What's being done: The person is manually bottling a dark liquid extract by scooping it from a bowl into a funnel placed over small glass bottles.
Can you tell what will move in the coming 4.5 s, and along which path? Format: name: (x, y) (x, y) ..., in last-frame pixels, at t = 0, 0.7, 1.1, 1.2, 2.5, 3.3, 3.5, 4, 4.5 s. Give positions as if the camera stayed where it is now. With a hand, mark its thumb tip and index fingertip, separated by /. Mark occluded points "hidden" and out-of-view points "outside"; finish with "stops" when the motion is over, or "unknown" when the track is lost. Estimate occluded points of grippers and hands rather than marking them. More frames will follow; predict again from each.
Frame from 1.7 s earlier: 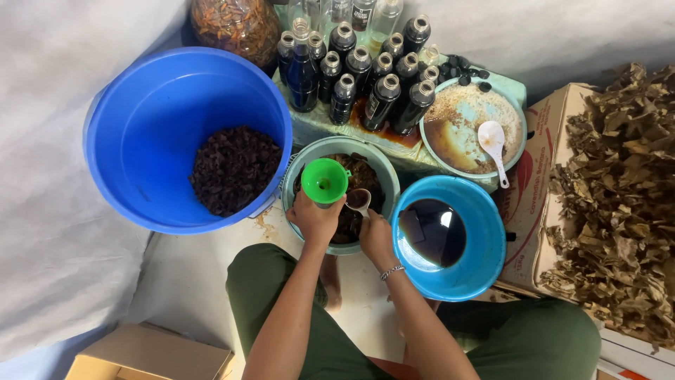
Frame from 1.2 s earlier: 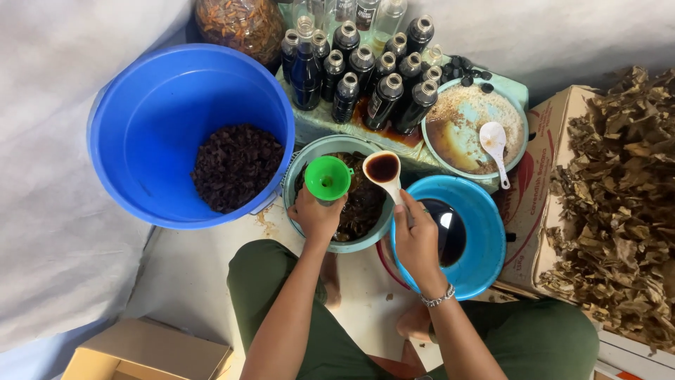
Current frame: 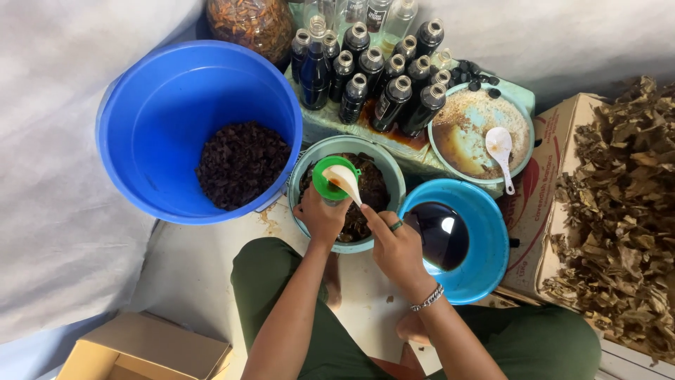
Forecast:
white plastic ladle spoon: (344, 182) (360, 207) (361, 206) (361, 206) (367, 173) (355, 177) (401, 163) (365, 202) (363, 203)
right hand: (374, 221)/(360, 205) (363, 222)/(367, 215) (364, 221)/(367, 215) (365, 220)/(367, 214) (392, 216)/(389, 191) (387, 217)/(375, 201) (408, 206)/(412, 185) (371, 218)/(374, 211) (366, 220)/(370, 213)

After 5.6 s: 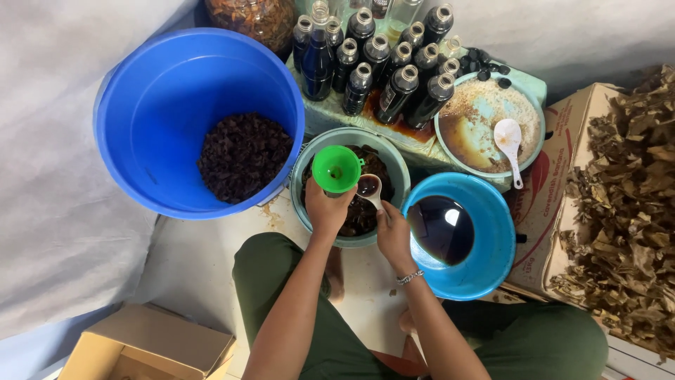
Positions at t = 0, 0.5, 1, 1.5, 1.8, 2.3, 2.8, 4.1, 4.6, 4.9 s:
white plastic ladle spoon: (369, 189) (396, 165) (362, 166) (355, 164) (343, 172) (374, 183) (364, 195) (393, 172) (359, 163) (352, 166)
right hand: (380, 211)/(380, 202) (411, 203)/(415, 184) (385, 208)/(382, 184) (380, 210)/(369, 190) (384, 214)/(361, 199) (381, 212)/(387, 198) (367, 215)/(371, 205) (408, 207)/(410, 191) (385, 205)/(382, 182) (375, 207)/(370, 187)

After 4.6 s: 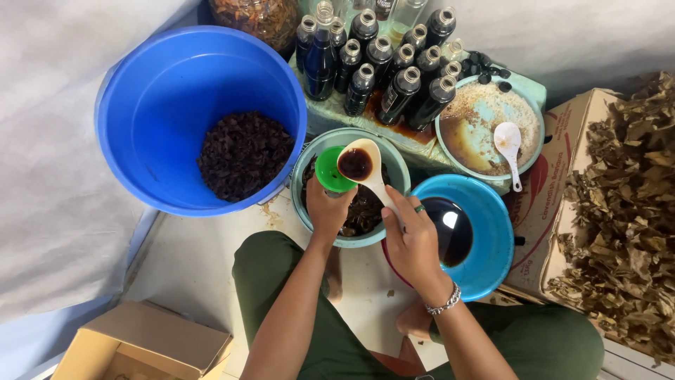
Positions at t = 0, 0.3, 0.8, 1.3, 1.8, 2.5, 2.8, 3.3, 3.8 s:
white plastic ladle spoon: (363, 167) (355, 169) (348, 174) (376, 186) (367, 202) (366, 199) (367, 198) (390, 174) (371, 163)
right hand: (388, 208)/(386, 186) (378, 211)/(373, 190) (384, 214)/(366, 200) (385, 214)/(389, 201) (371, 221)/(375, 212) (370, 219)/(374, 210) (374, 220)/(378, 210) (403, 208)/(406, 191) (395, 205)/(394, 183)

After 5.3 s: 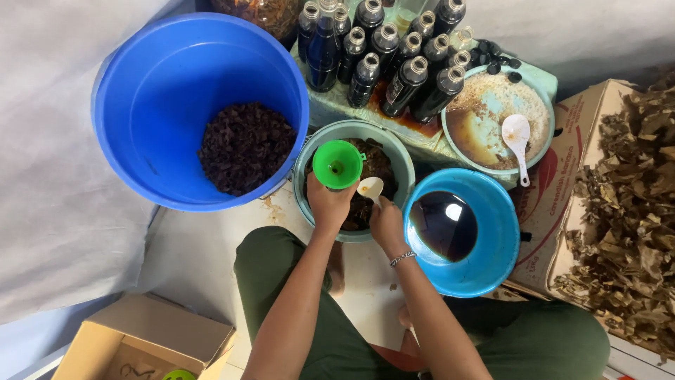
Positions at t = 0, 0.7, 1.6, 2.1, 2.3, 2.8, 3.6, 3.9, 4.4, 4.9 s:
white plastic ladle spoon: (371, 190) (371, 190) (396, 170) (367, 160) (361, 159) (354, 161) (374, 192) stops
left hand: (357, 175)/(343, 158) (350, 176)/(343, 170) (356, 174)/(350, 173) (355, 179)/(338, 162) (351, 179)/(339, 161) (353, 180)/(341, 163) (355, 177)/(342, 162) (352, 176)/(342, 161) (351, 177)/(341, 163) (348, 176)/(342, 167)
right hand: (375, 206)/(379, 198) (374, 206)/(378, 199) (408, 208)/(411, 189) (392, 206)/(389, 183) (386, 204)/(380, 181) (386, 204)/(371, 187) (378, 210)/(382, 200) stops

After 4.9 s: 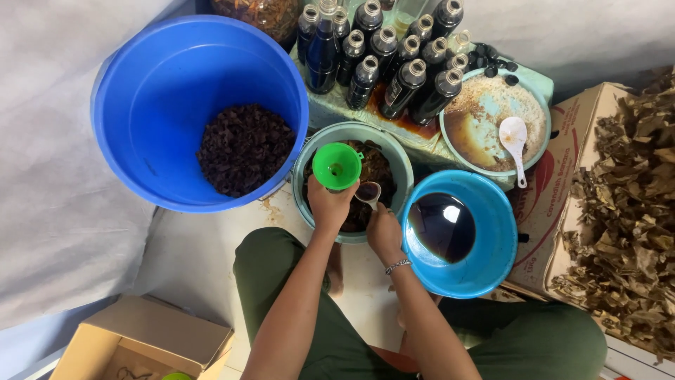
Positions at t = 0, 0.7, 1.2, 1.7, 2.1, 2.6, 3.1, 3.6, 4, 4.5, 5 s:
white plastic ladle spoon: (368, 193) (395, 170) (372, 162) (354, 161) (359, 158) (374, 189) (371, 192) (369, 191) (380, 184) (376, 160) (352, 163)
left hand: (347, 178)/(341, 169) (348, 179)/(345, 170) (357, 181)/(333, 162) (359, 182)/(336, 163) (355, 179)/(338, 163) (355, 179)/(336, 161) (353, 179)/(338, 165) (353, 178)/(332, 160) (353, 178)/(332, 159) (354, 178)/(329, 160) (360, 178)/(336, 160)
right hand: (375, 215)/(378, 204) (409, 205)/(411, 187) (397, 203)/(395, 180) (381, 204)/(373, 183) (390, 204)/(377, 185) (379, 207)/(382, 197) (374, 209)/(378, 200) (376, 209)/(379, 199) (391, 213)/(393, 199) (399, 202)/(399, 180) (380, 201)/(373, 180)

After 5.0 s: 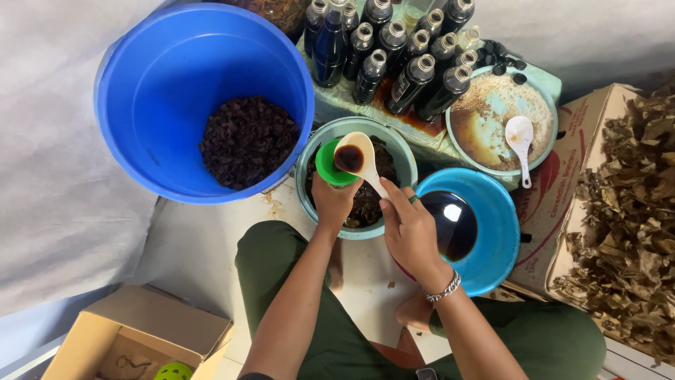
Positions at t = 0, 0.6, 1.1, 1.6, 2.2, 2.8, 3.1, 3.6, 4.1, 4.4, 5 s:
white plastic ladle spoon: (358, 160) (351, 162) (378, 181) (373, 186) (373, 185) (395, 155) (375, 154) (357, 159) (391, 149) (375, 181) (372, 185)
right hand: (385, 200)/(379, 178) (389, 201)/(371, 186) (388, 203)/(390, 193) (377, 203)/(381, 196) (378, 203)/(382, 195) (412, 192)/(412, 175) (400, 197)/(399, 175) (387, 199)/(379, 181) (410, 192)/(409, 172) (385, 203)/(388, 193) (376, 202)/(378, 195)

